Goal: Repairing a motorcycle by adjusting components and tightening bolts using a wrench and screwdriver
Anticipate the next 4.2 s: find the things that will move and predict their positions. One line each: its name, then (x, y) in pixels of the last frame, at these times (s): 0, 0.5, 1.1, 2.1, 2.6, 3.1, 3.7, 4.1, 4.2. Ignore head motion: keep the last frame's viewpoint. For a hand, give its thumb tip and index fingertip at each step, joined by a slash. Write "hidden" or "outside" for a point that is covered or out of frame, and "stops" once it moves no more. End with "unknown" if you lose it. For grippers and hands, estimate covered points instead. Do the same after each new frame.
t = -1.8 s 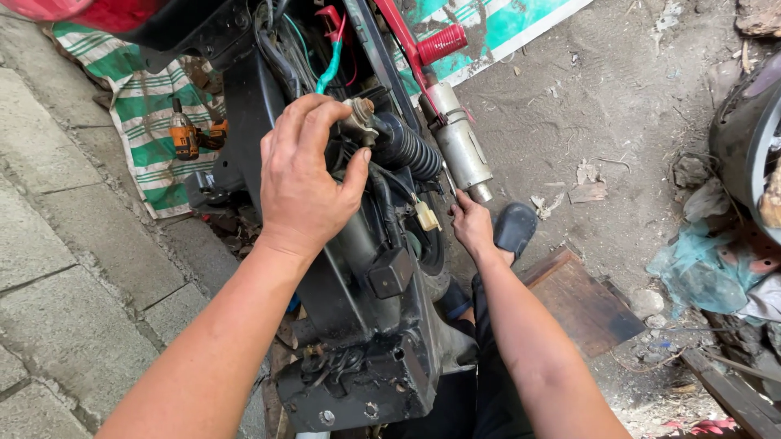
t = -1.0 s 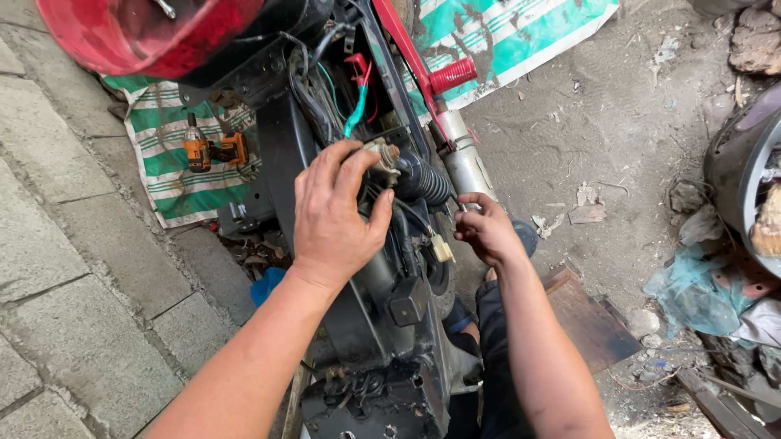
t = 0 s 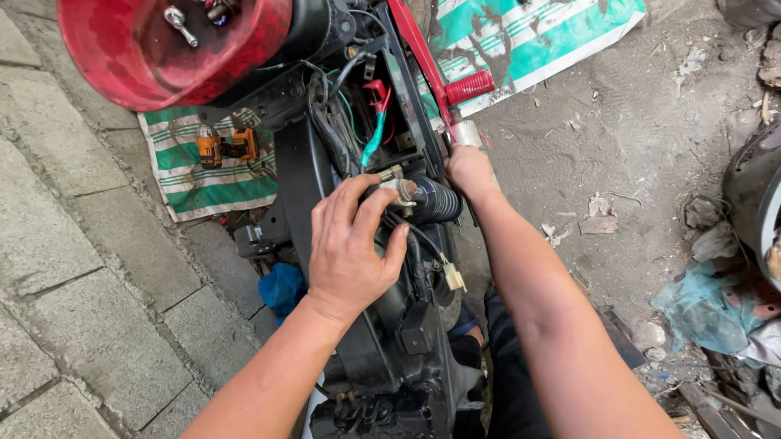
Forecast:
silver metal wrench: hidden hidden (489, 200) (473, 217) (465, 215) hidden hidden hidden hidden
right hand: (446, 157)/(453, 158) (449, 147)/(453, 155) (482, 170)/(480, 187) (479, 237)/(475, 217) (470, 236)/(467, 215) (462, 196)/(459, 196) (449, 144)/(456, 155) (452, 145)/(462, 154) (457, 145)/(465, 155)

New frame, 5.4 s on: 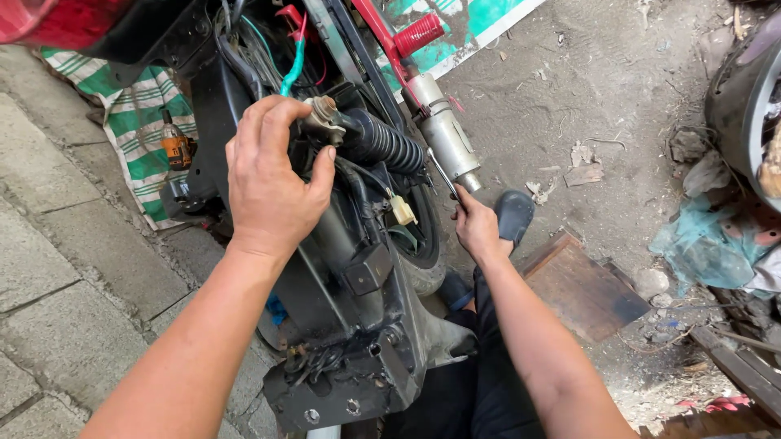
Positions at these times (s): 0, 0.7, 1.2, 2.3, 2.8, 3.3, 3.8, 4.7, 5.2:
silver metal wrench: (444, 177) (448, 183) (444, 180) (429, 149) (438, 145) (447, 142) (456, 139) (446, 172) (439, 171)
right hand: (459, 206)/(455, 184) (464, 209)/(456, 186) (462, 209)/(454, 186) (424, 151)/(427, 148) (406, 92)/(418, 99) (412, 107)/(420, 113) (443, 111)/(454, 121) (452, 195)/(448, 174) (453, 194)/(442, 170)

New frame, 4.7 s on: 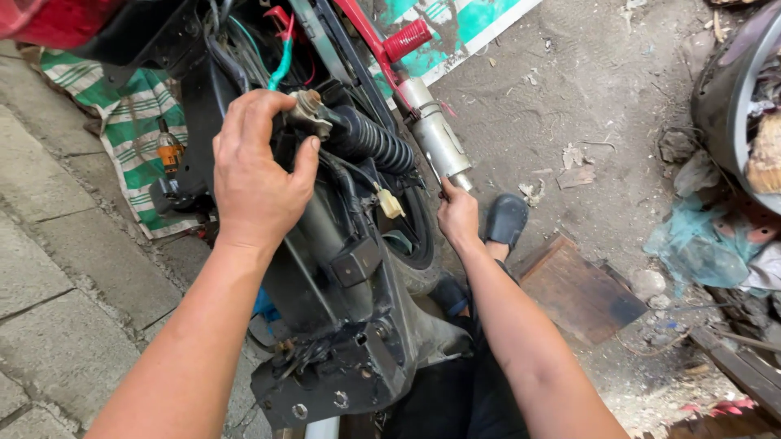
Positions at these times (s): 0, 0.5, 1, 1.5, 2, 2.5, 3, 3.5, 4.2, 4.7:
silver metal wrench: (437, 177) (430, 176) (430, 174) (424, 183) (444, 170) (449, 154) (442, 178) (433, 177) (428, 174) (443, 164)
right hand: (443, 199)/(439, 179) (444, 198)/(433, 175) (445, 198)/(435, 174) (426, 192)/(427, 179) (428, 162)/(433, 164) (435, 148)/(438, 151) (446, 202)/(446, 200) (446, 198)/(438, 195) (439, 192)/(433, 201) (448, 183)/(452, 185)

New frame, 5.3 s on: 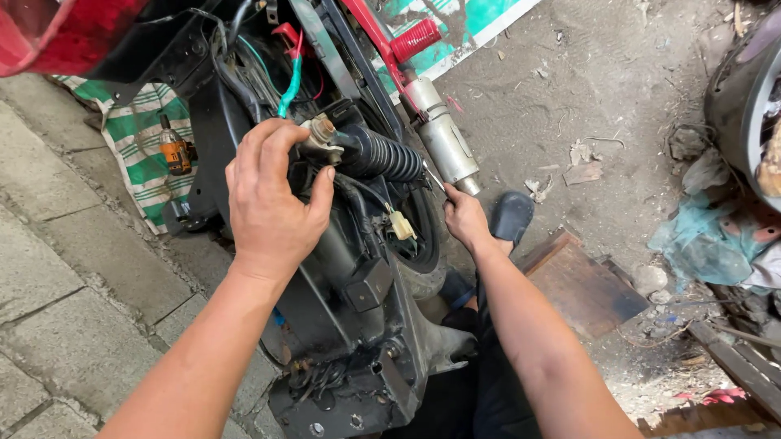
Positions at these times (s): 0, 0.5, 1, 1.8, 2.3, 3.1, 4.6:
right hand: (449, 202)/(441, 183) (449, 193)/(445, 204) (438, 186)/(447, 202) (446, 195)/(451, 208) (444, 198)/(452, 206) (442, 209)/(450, 215) (451, 201)/(459, 204)

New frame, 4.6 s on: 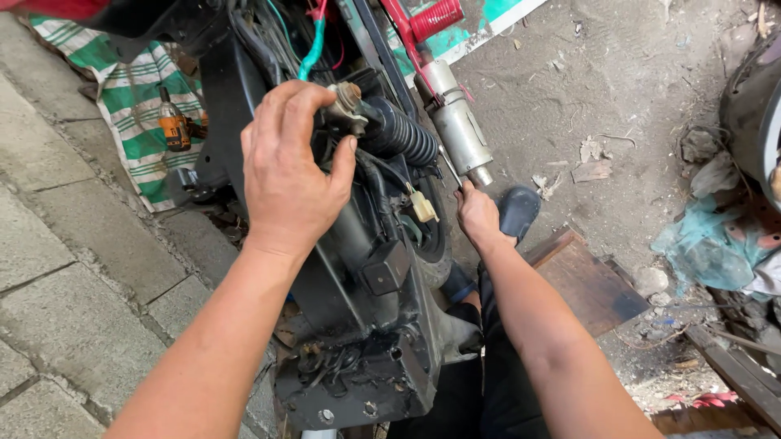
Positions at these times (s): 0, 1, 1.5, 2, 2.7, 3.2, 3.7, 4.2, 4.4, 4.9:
left hand: (348, 144)/(330, 101) (355, 139)/(334, 93) (351, 139)/(332, 98) (349, 136)/(337, 96) (365, 142)/(355, 109) (361, 144)/(351, 109) (346, 131)/(333, 91) (346, 135)/(331, 99) (344, 131)/(332, 90) (332, 123)/(325, 85)

